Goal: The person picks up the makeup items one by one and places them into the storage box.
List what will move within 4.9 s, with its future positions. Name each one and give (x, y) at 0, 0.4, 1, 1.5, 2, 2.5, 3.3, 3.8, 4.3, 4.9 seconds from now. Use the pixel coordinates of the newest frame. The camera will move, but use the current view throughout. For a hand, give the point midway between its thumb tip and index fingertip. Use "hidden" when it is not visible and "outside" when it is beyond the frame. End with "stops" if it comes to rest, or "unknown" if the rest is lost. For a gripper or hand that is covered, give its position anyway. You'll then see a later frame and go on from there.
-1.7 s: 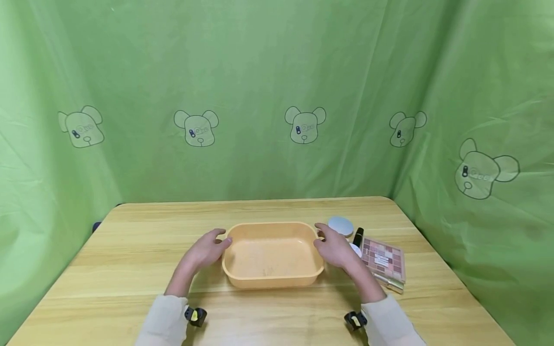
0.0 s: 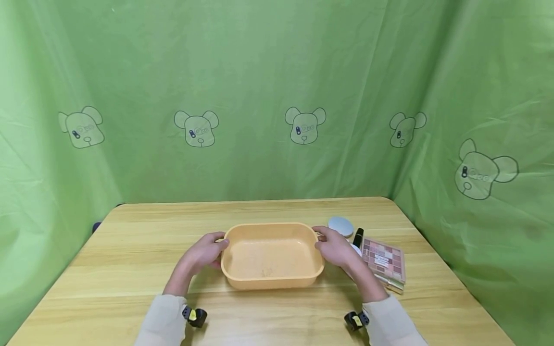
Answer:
right hand: (327, 235) (327, 234) (326, 234) (330, 230) (337, 225) (350, 222) (373, 219) (386, 222) (396, 231) (397, 239)

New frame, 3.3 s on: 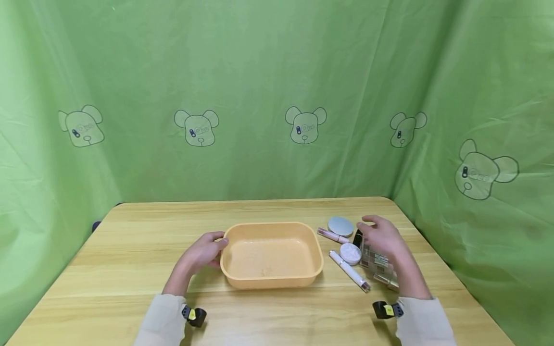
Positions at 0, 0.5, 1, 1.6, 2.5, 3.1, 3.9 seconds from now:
right hand: (373, 219) (386, 222) (396, 231) (397, 238) (396, 250) stops

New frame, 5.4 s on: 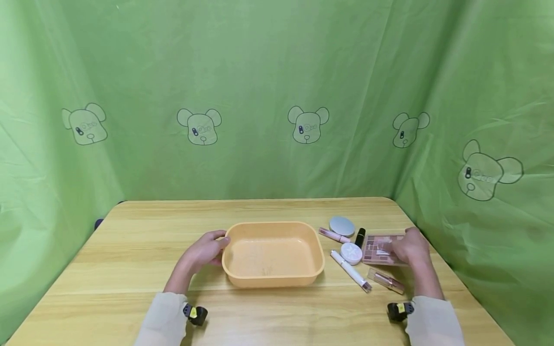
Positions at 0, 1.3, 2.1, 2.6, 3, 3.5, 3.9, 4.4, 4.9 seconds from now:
pink eyeshadow palette: (385, 250) (386, 247) (386, 247) (387, 240) (383, 230) (369, 227) (359, 227) (340, 227) (323, 232)
right hand: (409, 237) (408, 242) (413, 235) (413, 228) (408, 219) (392, 216) (382, 214) (365, 212) (346, 216)

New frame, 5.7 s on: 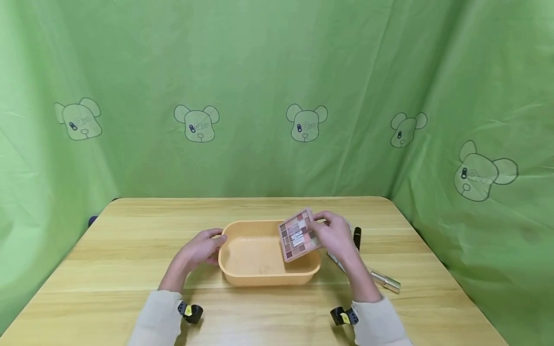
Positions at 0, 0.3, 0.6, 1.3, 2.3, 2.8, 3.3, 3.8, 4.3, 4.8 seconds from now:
pink eyeshadow palette: (299, 235) (294, 238) (289, 239) (276, 242) (255, 246) (249, 247) (247, 248) (248, 250) stops
right hand: (322, 220) (316, 223) (311, 224) (300, 227) (279, 230) (274, 233) (271, 236) (271, 242) (272, 248) (276, 243)

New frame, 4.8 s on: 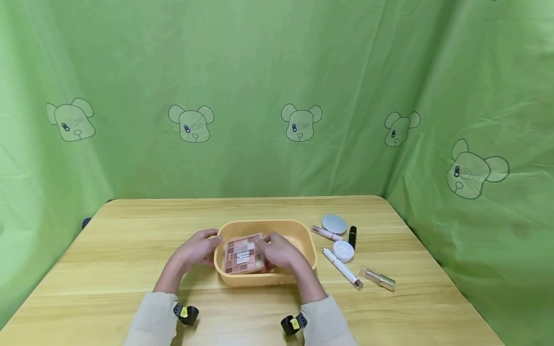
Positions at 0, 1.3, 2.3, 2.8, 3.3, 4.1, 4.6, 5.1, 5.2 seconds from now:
right hand: (271, 243) (269, 248) (271, 249) (272, 251) (273, 251) (278, 236) (285, 231) (293, 227) (293, 226)

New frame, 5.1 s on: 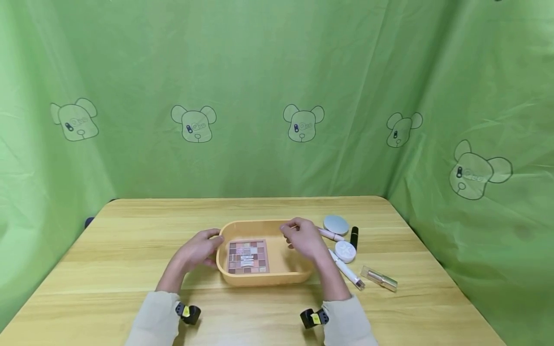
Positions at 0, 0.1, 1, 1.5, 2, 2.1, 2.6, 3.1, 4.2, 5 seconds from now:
right hand: (295, 227) (295, 226) (287, 228) (288, 225) (296, 217) (300, 215) (318, 204) (334, 207) (341, 226) (340, 228)

